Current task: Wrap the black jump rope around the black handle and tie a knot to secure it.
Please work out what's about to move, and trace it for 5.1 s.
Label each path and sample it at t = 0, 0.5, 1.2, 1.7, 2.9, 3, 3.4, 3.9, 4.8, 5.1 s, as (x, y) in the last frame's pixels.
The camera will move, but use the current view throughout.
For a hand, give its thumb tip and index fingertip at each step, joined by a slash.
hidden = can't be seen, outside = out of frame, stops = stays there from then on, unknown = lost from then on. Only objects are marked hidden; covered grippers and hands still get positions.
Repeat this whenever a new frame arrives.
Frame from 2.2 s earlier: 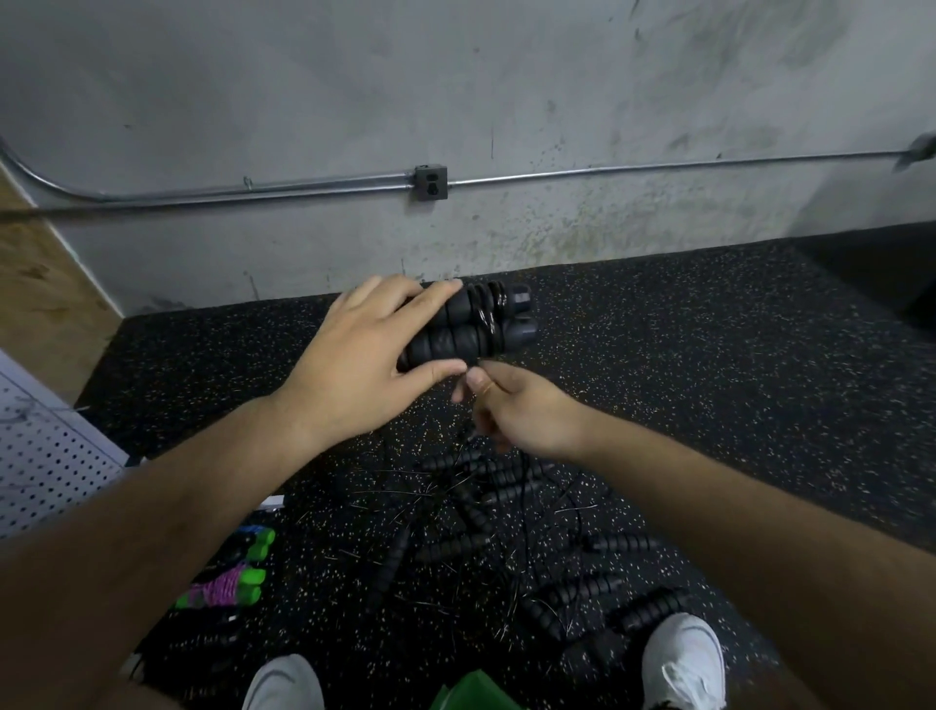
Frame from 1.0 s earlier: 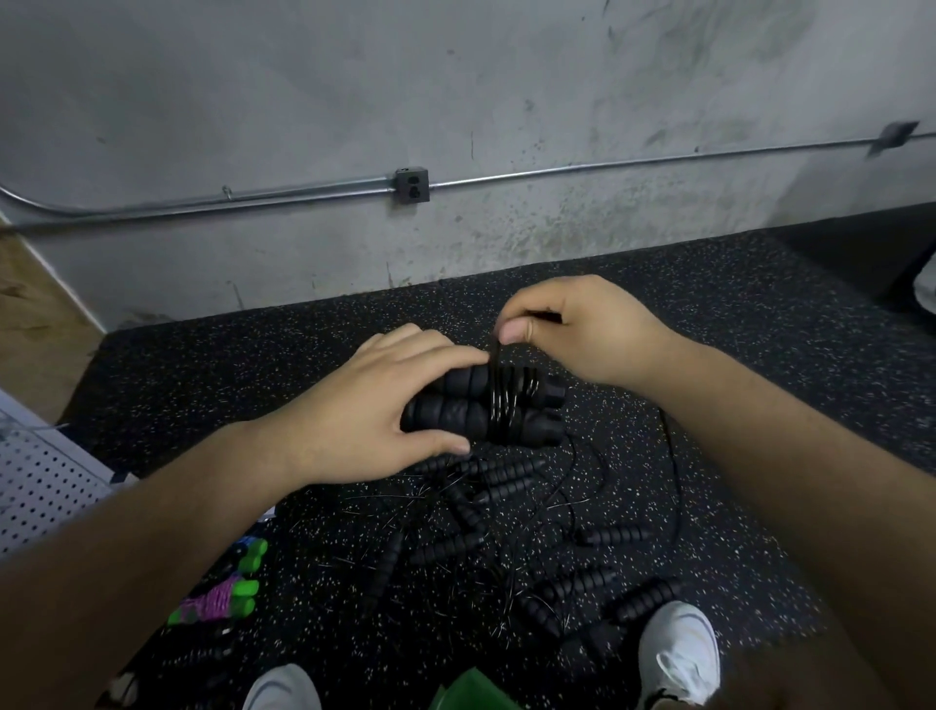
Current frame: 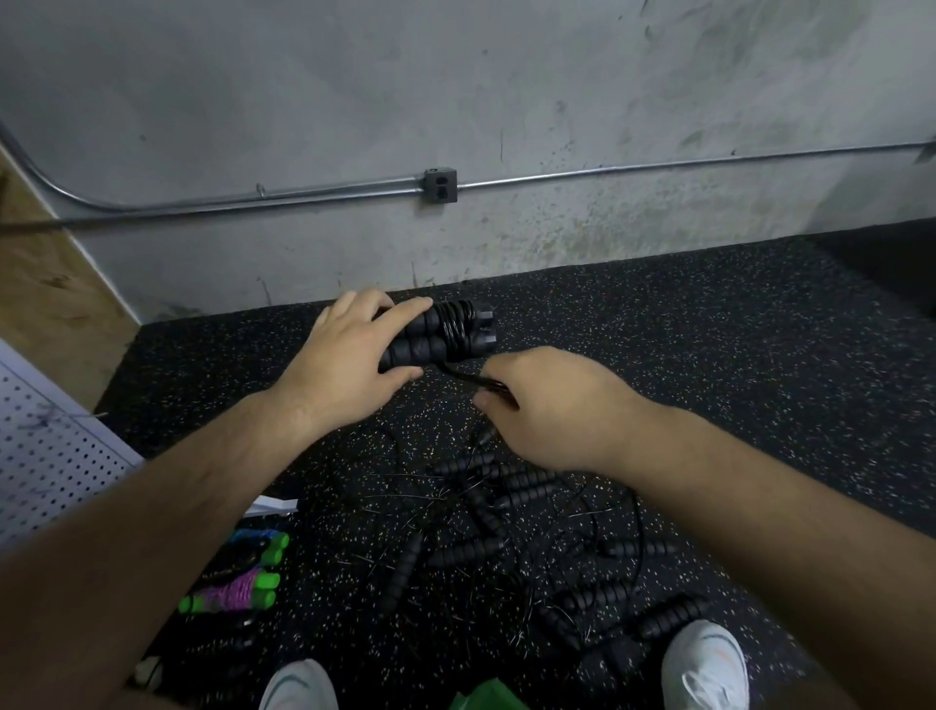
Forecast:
black jump rope with foam handles: (431, 334) (481, 400) (485, 354) (439, 331) (474, 328) (467, 327) (448, 353) (531, 437) (478, 349) (483, 372)
left hand: (419, 369)/(424, 295) (459, 427)/(481, 361) (480, 397)/(476, 321) (426, 366)/(427, 292) (464, 372)/(451, 296) (455, 367)/(443, 292) (432, 384)/(442, 314) (508, 466)/(526, 396) (447, 383)/(453, 307) (446, 397)/(465, 328)
right hand: (483, 386)/(500, 402) (502, 353)/(508, 338) (488, 384)/(487, 437) (460, 405)/(487, 432) (480, 384)/(470, 416) (469, 397)/(473, 427) (492, 380)/(510, 406) (546, 330)/(553, 338) (472, 442)/(508, 484) (500, 399)/(529, 425)

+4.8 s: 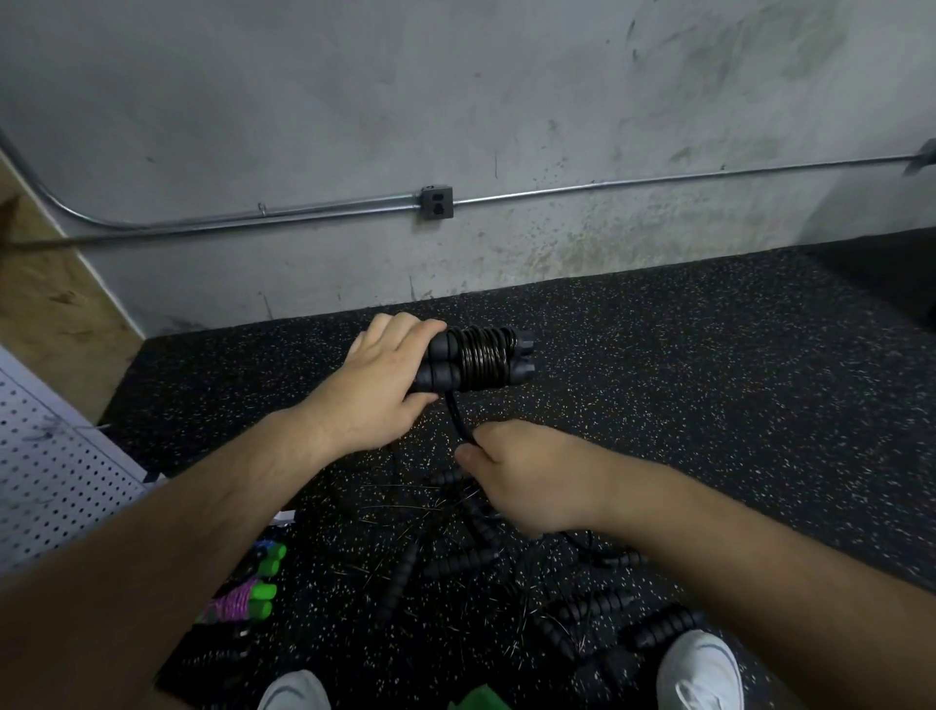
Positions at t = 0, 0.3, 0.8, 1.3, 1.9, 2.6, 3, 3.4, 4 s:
black jump rope with foam handles: (462, 360) (466, 382) (542, 439) (464, 307) (441, 289) (434, 276) (435, 275) (438, 277) (447, 286)
left hand: (435, 394)/(440, 320) (434, 407)/(452, 341) (503, 462)/(526, 361) (459, 354)/(425, 295) (444, 335)/(426, 262) (423, 305)/(429, 260) (417, 302)/(428, 260) (425, 305)/(431, 264) (439, 317)/(431, 263)
right hand: (454, 449)/(489, 490) (477, 407)/(506, 432) (533, 353)/(528, 356) (468, 381)/(460, 388) (448, 344)/(454, 294) (521, 319)/(498, 278) (543, 337)/(511, 299) (507, 350)/(490, 322) (493, 357)/(479, 358)

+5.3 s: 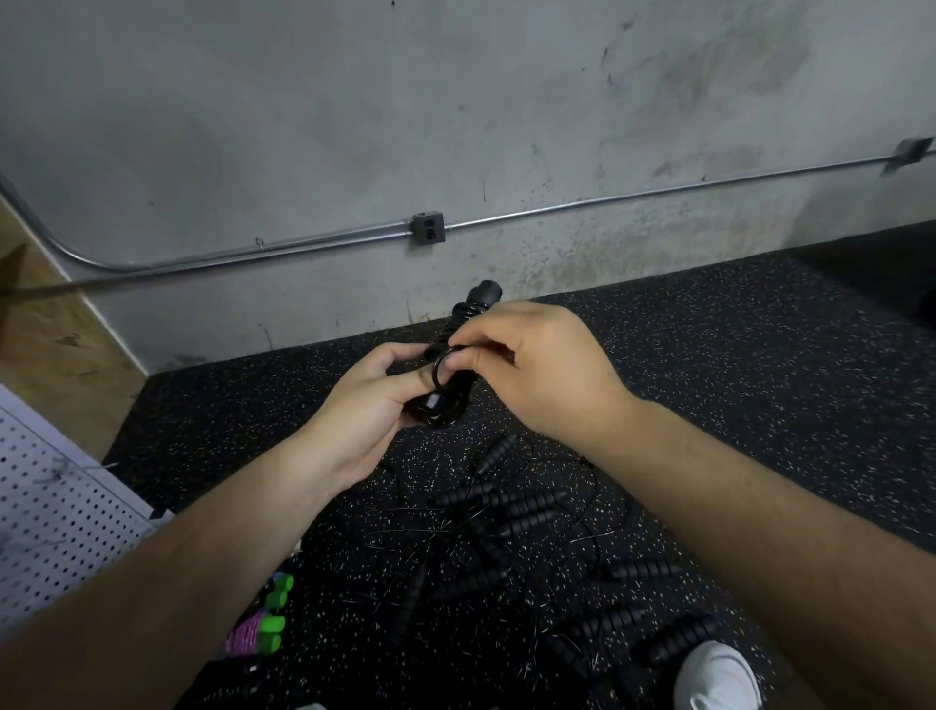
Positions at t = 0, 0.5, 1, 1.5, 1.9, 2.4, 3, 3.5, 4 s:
black jump rope with foam handles: (455, 363) (470, 391) (451, 377) (403, 362) (302, 409) (201, 561) (223, 674) (217, 652) (217, 652)
left hand: (454, 369)/(444, 350) (455, 391)/(460, 379) (403, 346)/(423, 371) (365, 401)/(351, 324) (261, 439)/(225, 365) (181, 584)/(166, 538) (211, 671)/(194, 639) (347, 595)/(341, 568) (416, 628)/(426, 596)
right hand: (459, 350)/(455, 346) (461, 350)/(464, 339) (489, 393)/(457, 339) (423, 387)/(408, 327) (330, 439)/(305, 376) (229, 574)/(217, 522) (230, 662)/(229, 628) (355, 600)/(347, 573) (466, 625)/(462, 597)

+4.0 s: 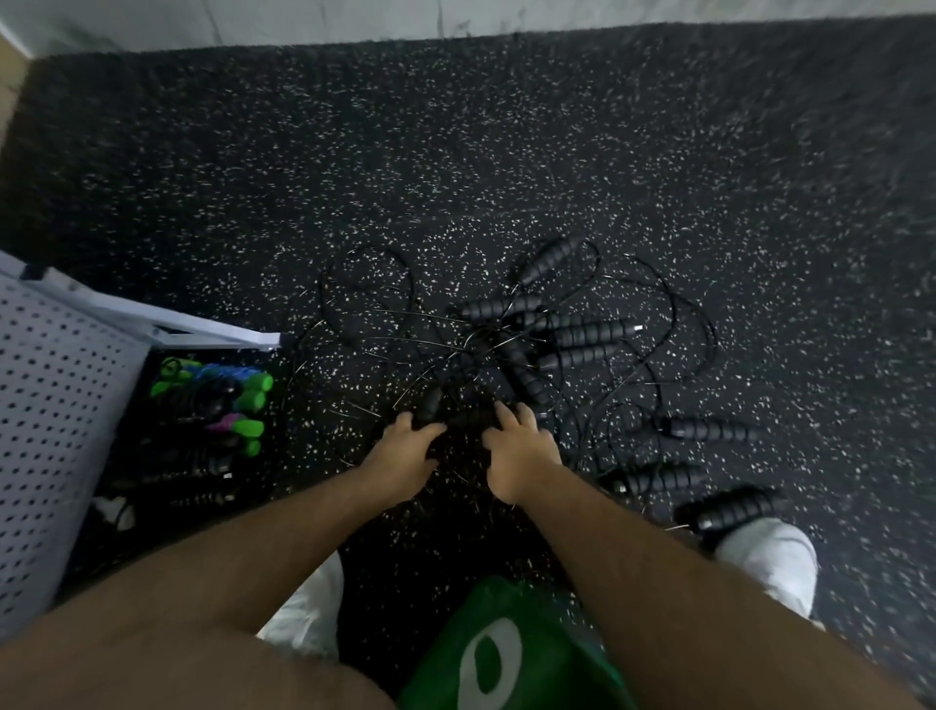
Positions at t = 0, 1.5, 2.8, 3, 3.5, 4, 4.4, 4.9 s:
black jump rope with foam handles: (453, 419) (660, 245) (708, 244) (647, 216) (795, 86) outside (924, 119) (808, 109)
left hand: (429, 460)/(443, 424) outside/(931, 42) (733, 56)/(764, 77) (767, 48)/outside outside unknown
right hand: (494, 468)/(488, 433) outside outside/(876, 15) outside/(852, 124) unknown

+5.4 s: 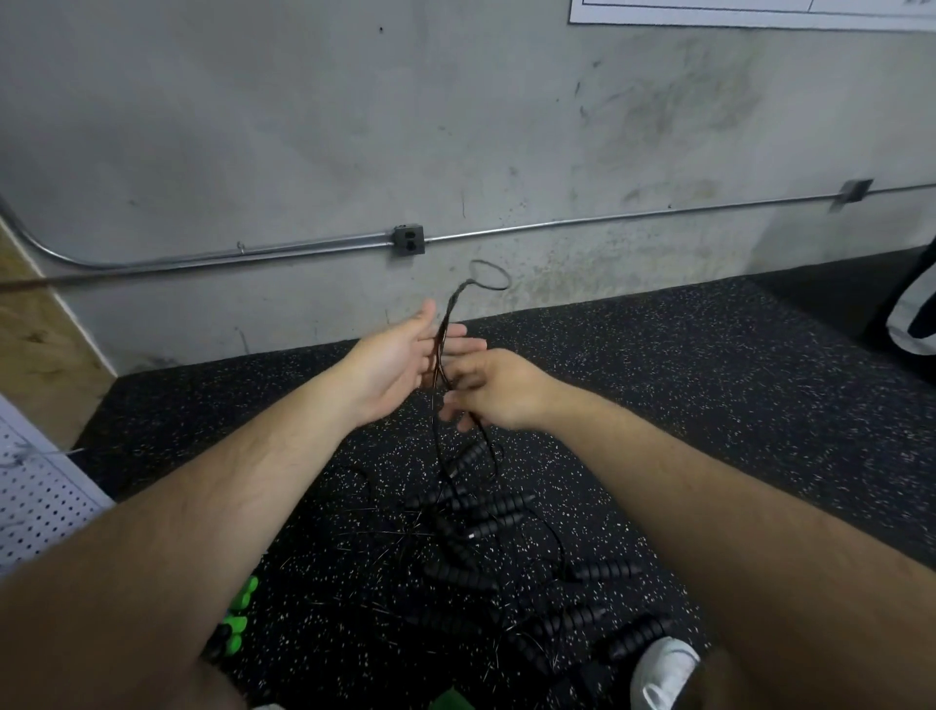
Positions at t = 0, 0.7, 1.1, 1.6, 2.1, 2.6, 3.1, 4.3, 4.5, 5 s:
black jump rope with foam handles: (445, 381) (446, 371) (435, 354) (426, 350) (417, 362) (432, 366) (424, 383) (447, 440) (453, 444) (465, 441)
left hand: (439, 310)/(471, 338) (445, 341)/(469, 352) (437, 280)/(462, 289) (422, 294)/(449, 302) (422, 283)/(448, 290) (424, 354)/(445, 357) (423, 294)/(445, 298) (445, 368)/(467, 368) (456, 372)/(469, 367) (466, 370)/(468, 374)
right hand: (448, 395)/(435, 393) (453, 307)/(451, 313) (427, 380)/(424, 369) (421, 330)/(422, 335) (425, 373)/(415, 362) (439, 286)/(429, 289) (419, 380)/(421, 383) (447, 316)/(453, 331) (455, 301)/(459, 319) (473, 282)/(470, 307)

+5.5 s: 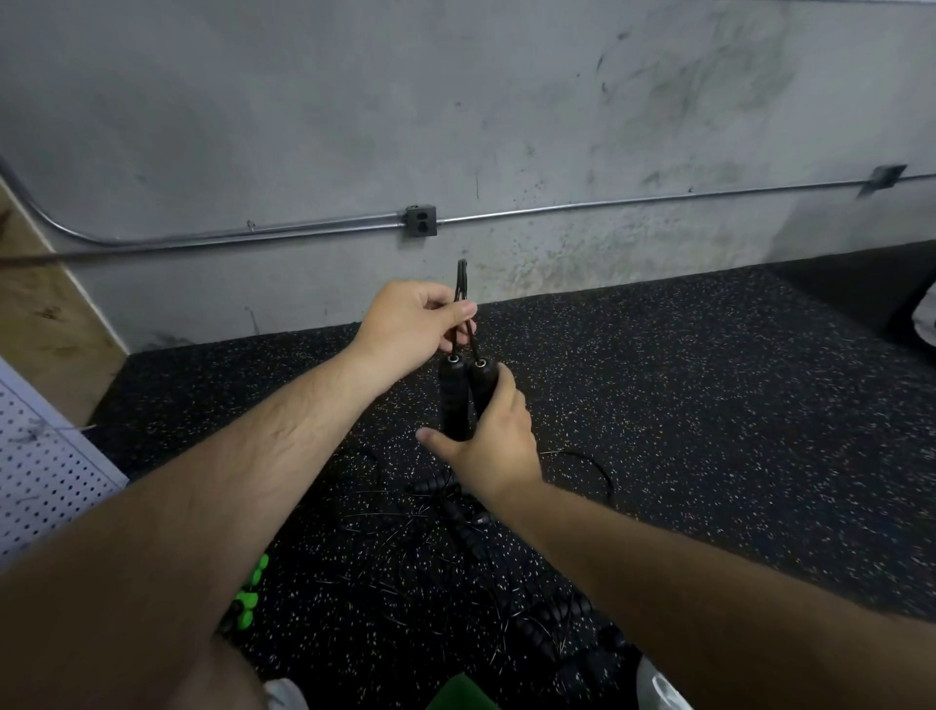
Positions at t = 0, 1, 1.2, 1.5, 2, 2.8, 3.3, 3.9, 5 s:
black jump rope with foam handles: (468, 395) (451, 373) (456, 354) (445, 350) (444, 363) (433, 342) (418, 330) (381, 352) (447, 383)
left hand: (467, 305)/(470, 321) (435, 398)/(449, 335) (430, 384)/(427, 329) (424, 381)/(416, 320) (449, 392)/(447, 318) (425, 371)/(447, 321) (418, 355)/(436, 307) (371, 379)/(401, 336) (449, 411)/(454, 342)
right hand: (421, 427)/(499, 365) (464, 408)/(466, 340) (485, 383)/(480, 314) (476, 374)/(474, 317) (457, 394)/(463, 329) (447, 371)/(471, 300) (313, 402)/(322, 375) (443, 351)/(451, 376) (490, 329)/(482, 319)

